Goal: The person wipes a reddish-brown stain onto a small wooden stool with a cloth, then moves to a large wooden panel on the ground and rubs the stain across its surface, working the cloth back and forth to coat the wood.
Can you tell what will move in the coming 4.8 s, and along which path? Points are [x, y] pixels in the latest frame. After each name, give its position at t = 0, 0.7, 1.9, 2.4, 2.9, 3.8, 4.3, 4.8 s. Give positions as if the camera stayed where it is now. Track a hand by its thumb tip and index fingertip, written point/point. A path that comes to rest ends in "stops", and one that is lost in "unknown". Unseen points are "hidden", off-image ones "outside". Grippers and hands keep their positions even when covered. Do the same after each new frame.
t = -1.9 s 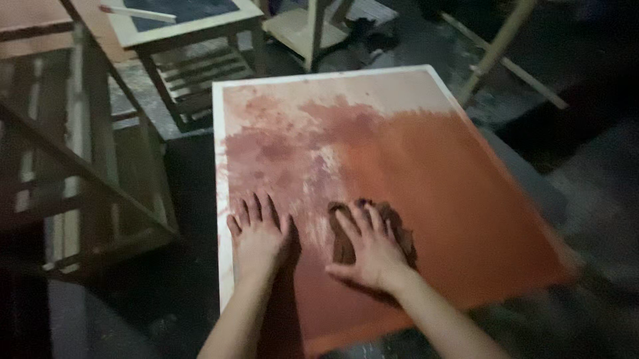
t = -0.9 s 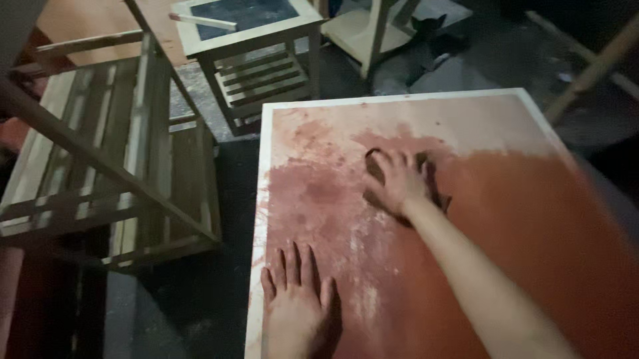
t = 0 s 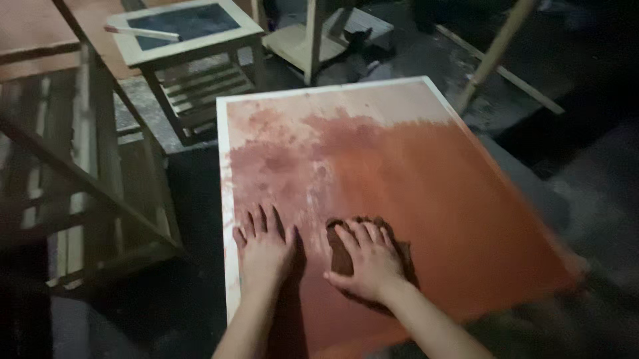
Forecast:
brown stain-soaked cloth: [367, 251] [358, 237] [348, 260] [346, 263] [321, 155] [336, 279] [333, 265] [302, 165]
left hand: [292, 227]/[265, 204] [277, 233]/[256, 209] [278, 225]/[256, 202] [280, 228]/[257, 207] [283, 241]/[258, 218] [275, 222]/[256, 201] [268, 227]/[244, 209] [271, 239]/[246, 216]
right hand: [329, 276]/[342, 225] [324, 245]/[331, 209] [306, 292]/[318, 238] [310, 271]/[314, 231] [291, 156]/[298, 132] [302, 309]/[309, 253] [299, 274]/[297, 236] [273, 169]/[273, 143]

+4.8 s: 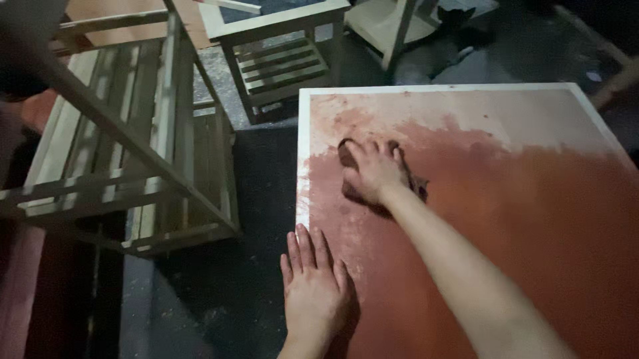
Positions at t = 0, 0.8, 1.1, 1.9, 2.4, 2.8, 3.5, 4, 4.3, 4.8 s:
brown stain-soaked cloth: [379, 174] [405, 312] outside [398, 160] [419, 252] outside [461, 192] [475, 202] [525, 321] [527, 289]
left hand: [338, 261]/[312, 228] [338, 234]/[317, 208] [338, 236]/[318, 210] [339, 257]/[314, 225] [333, 241]/[308, 211] [332, 237]/[308, 209] [326, 253]/[303, 220] [323, 243]/[299, 212] [320, 236]/[297, 206] [319, 245]/[295, 214]
right hand: [346, 174]/[350, 144] [358, 319]/[367, 269] outside/[379, 321] [363, 160]/[369, 131] [375, 265]/[388, 218] outside/[443, 336] [432, 189]/[432, 159] [433, 207]/[446, 169] [478, 326]/[483, 273] [488, 281]/[491, 241]

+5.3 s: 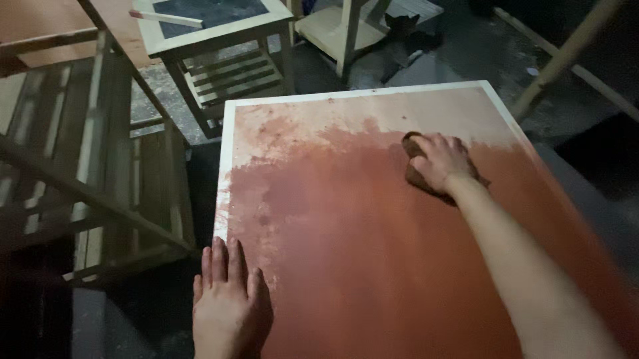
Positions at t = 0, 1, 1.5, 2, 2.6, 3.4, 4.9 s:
brown stain-soaked cloth: [439, 166] [430, 351] [385, 331] [324, 198] [317, 249] [327, 291] outside
left hand: [256, 274]/[229, 240] [265, 242]/[241, 217] [266, 249]/[245, 225] [270, 267]/[247, 239] [261, 242]/[247, 223] [261, 244]/[256, 229] [255, 242]/[254, 226]
right hand: [413, 162]/[415, 137] outside/[389, 306] [345, 325]/[344, 282] [292, 194]/[291, 169] [278, 255]/[286, 217] [281, 277]/[297, 259] [293, 356]/[311, 331]

